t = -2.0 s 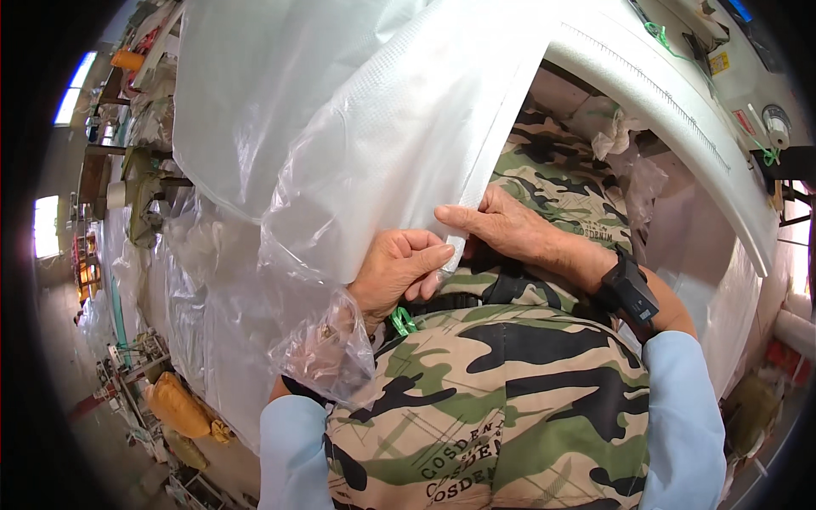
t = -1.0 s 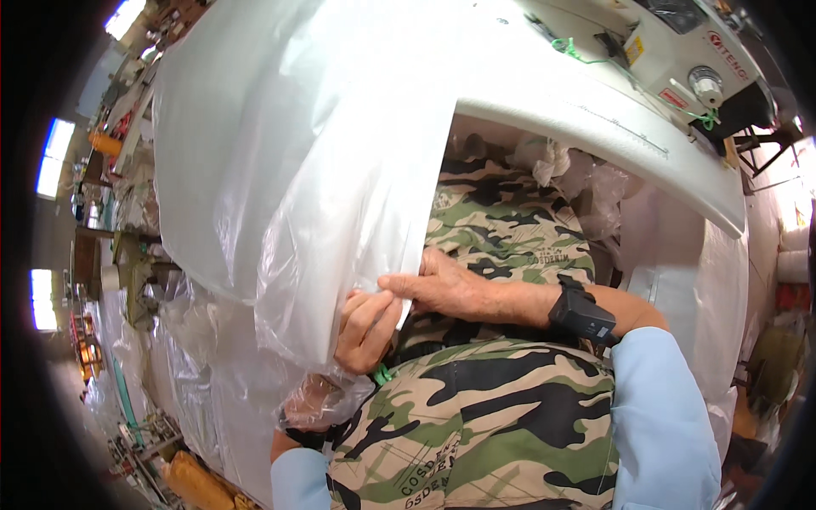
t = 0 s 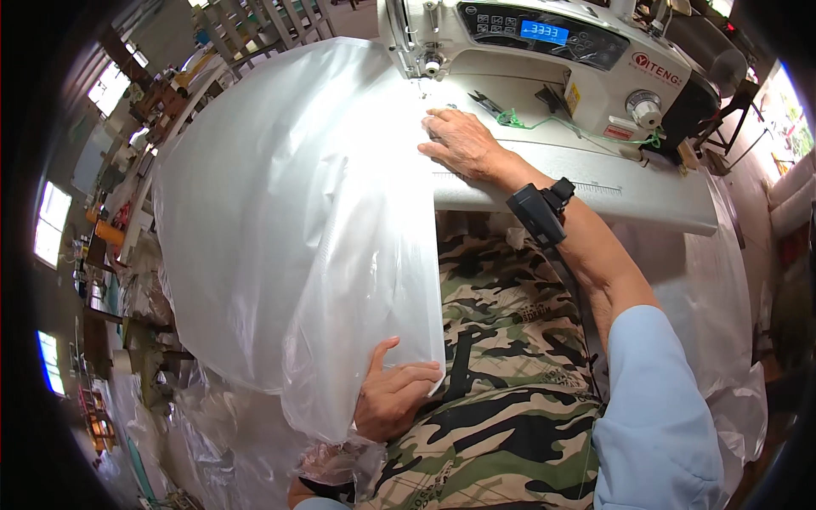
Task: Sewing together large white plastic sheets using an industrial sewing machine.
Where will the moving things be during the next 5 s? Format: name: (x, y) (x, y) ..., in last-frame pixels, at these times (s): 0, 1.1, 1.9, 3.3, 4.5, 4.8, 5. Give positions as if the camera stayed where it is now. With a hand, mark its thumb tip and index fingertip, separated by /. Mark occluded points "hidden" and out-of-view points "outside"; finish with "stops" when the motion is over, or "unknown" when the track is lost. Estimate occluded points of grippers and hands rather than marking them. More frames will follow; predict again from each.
large white plastic sheet with clear liner: (306, 229) (302, 197) (281, 170) (285, 145) (283, 173) stops
left hand: (420, 384)/(430, 391) (402, 288)/(408, 286) (412, 147)/(409, 145) (268, 241)/(254, 228) (406, 182)/(395, 169) (399, 181)/(394, 169) (395, 183)/(395, 166)
right hand: (421, 148)/(428, 133) (411, 171)/(420, 130) (427, 152)/(420, 137) stops

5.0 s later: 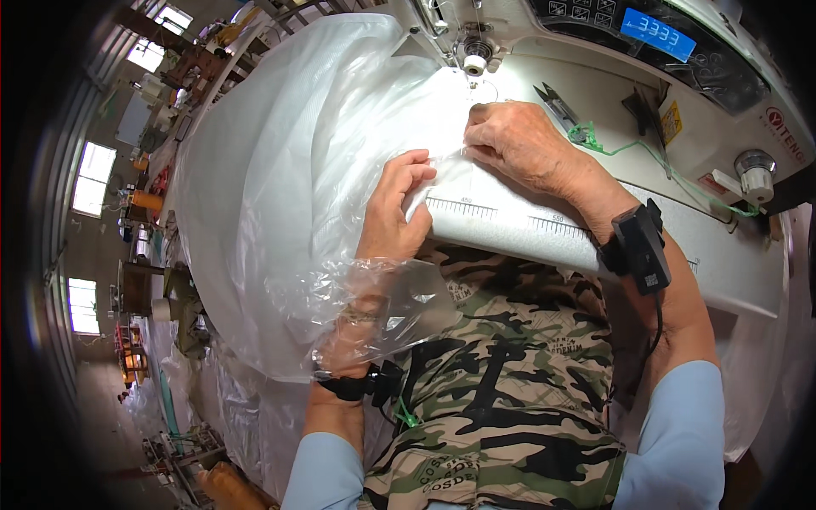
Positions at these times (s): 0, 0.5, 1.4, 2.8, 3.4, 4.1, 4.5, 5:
large white plastic sheet with clear liner: (293, 191) (291, 194) (291, 194) (308, 138) (303, 179) (303, 201) (286, 203) (286, 228)
left hand: (430, 199)/(432, 177) (433, 186)/(428, 170) (418, 169)/(427, 172) (271, 187)/(266, 178) (346, 310)/(340, 297) (425, 353)/(439, 335) (415, 350)/(412, 310) (287, 385)/(273, 372)
right hand: (474, 152)/(480, 148) (466, 149)/(480, 147) (467, 149)/(479, 147) (480, 158)/(489, 157) (483, 157)/(494, 159) (492, 154)/(491, 150) (490, 159)/(484, 154) (499, 143)/(486, 137)

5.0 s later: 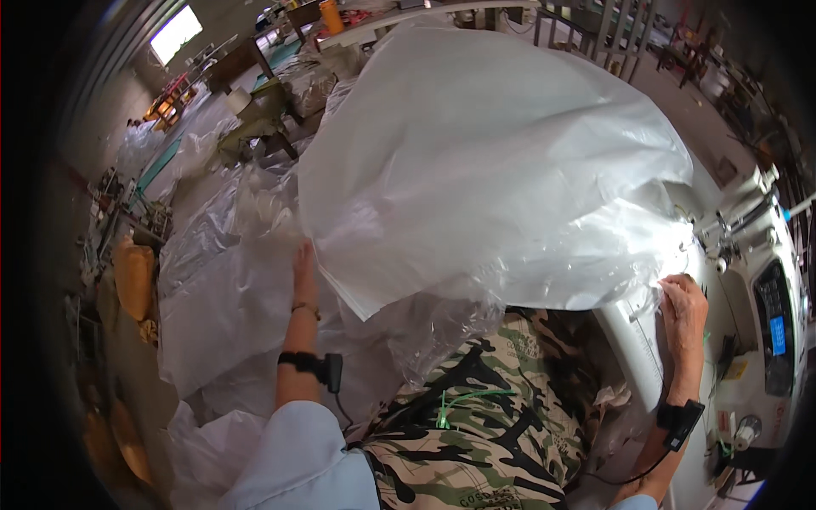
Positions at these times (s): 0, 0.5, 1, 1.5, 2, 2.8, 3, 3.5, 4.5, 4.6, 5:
large white plastic sheet with clear liner: (485, 178) (515, 159) (539, 158) (536, 172) (584, 85) (624, 138) (609, 129) (597, 127) (603, 144) (605, 143) (615, 146)
left hand: (311, 261)/(314, 242) (430, 184)/(458, 178) (460, 162)/(485, 159) (464, 131)/(484, 132) (469, 32)/(477, 36) (602, 213)/(642, 171) (566, 184)/(601, 169) (539, 147)/(546, 146) (637, 312)/(650, 290) (637, 307)/(645, 296) (634, 307)/(639, 302)
right hand: (668, 298)/(667, 288) (672, 303)/(670, 290) (667, 303)/(666, 292) (659, 301)/(660, 295) (651, 302)/(656, 297) (652, 299)/(655, 299) (649, 299)/(653, 296) (652, 299)/(656, 297) stops

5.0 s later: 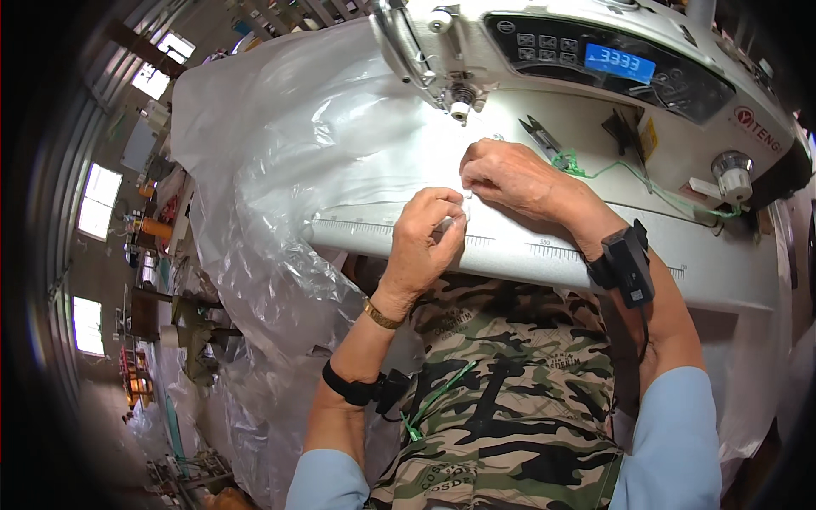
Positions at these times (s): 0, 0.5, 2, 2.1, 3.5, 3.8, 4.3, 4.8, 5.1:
large white plastic sheet with clear liner: (293, 159) (304, 154) (301, 155) (300, 155) (295, 169) (294, 177) stops
left hand: (461, 224)/(461, 215) (456, 235)/(452, 210) (442, 197)/(437, 184) (441, 196)/(435, 185) (446, 199)/(446, 191) (445, 195)/(441, 194) (448, 188)/(448, 182) (456, 178)/(450, 177) (461, 164)/(452, 170)
right hand: (477, 190)/(476, 183) (472, 189)/(475, 185) (466, 181)/(468, 174) (466, 180)/(467, 173) (466, 194)/(476, 185) (477, 199)/(482, 191) (476, 187)/(475, 178) (469, 173)/(475, 172) (473, 165)/(478, 159)

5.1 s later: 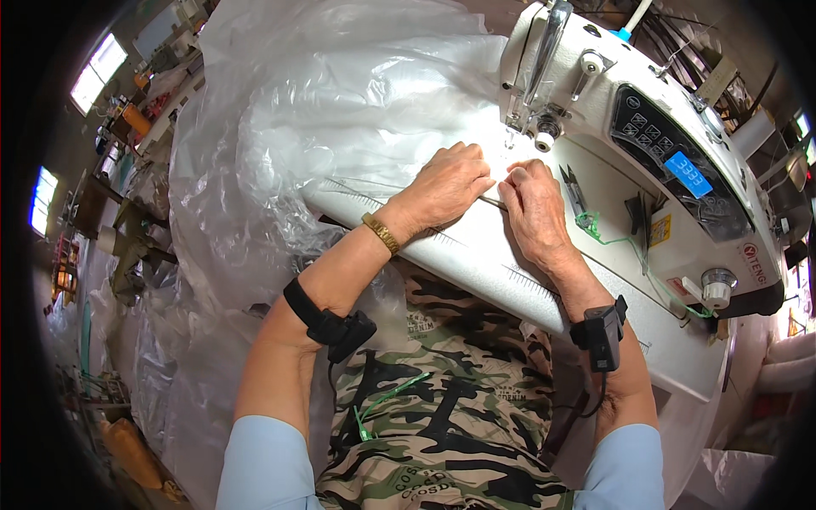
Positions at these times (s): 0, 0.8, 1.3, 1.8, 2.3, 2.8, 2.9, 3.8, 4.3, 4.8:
large white plastic sheet with clear liner: (319, 127) (320, 133) (315, 136) (321, 128) (322, 129) (318, 135) (317, 131) (309, 138) stops
left hand: (490, 182)/(477, 183) (490, 186)/(474, 183) (482, 175)/(481, 174) (475, 199)/(472, 194) (472, 194)/(469, 190) (475, 182)/(474, 178) (477, 180)/(475, 176) (476, 167)/(477, 166) (480, 165)/(479, 165) (480, 159)/(479, 158)
right hand: (501, 187)/(506, 183) (503, 194)/(512, 186) (506, 197)/(505, 190) (506, 206)/(505, 200) (504, 204)/(505, 198) (510, 199)/(508, 183) (510, 197)/(508, 180) (508, 183)/(511, 167) stops

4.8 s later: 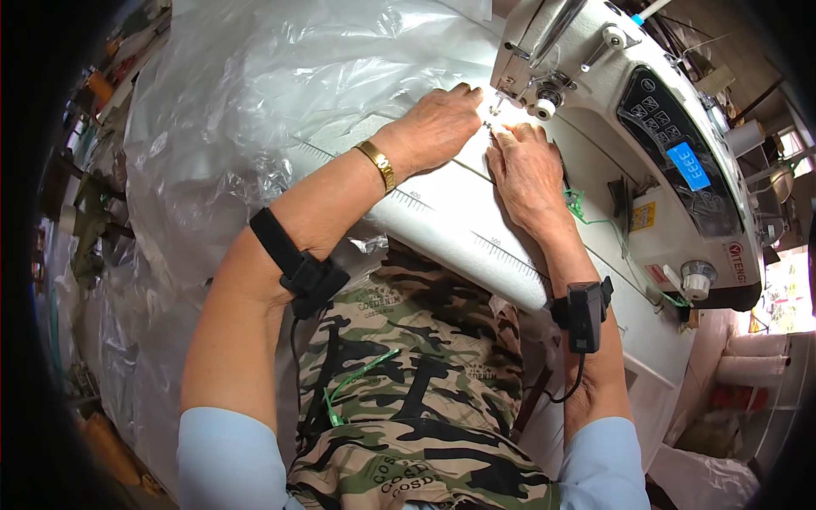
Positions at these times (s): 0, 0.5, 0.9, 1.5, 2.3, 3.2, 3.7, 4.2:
large white plastic sheet with clear liner: (281, 89) (281, 95) (254, 70) (312, 34) (268, 69) (281, 183) (268, 189) (268, 199)
left hand: (463, 126)/(461, 124) (465, 130)/(468, 128) (458, 128)/(467, 124) (298, 55)/(288, 13) (295, 74)/(283, 69) (229, 296)/(242, 273) (236, 266)/(222, 256) (386, 176)/(411, 155)
right hand: (491, 150)/(501, 138) (496, 154)/(504, 144) (492, 157)/(500, 137) (494, 163)/(503, 145) (507, 168)/(511, 143) (509, 180)/(519, 159) (424, 308)/(420, 294) (422, 277)/(409, 278)

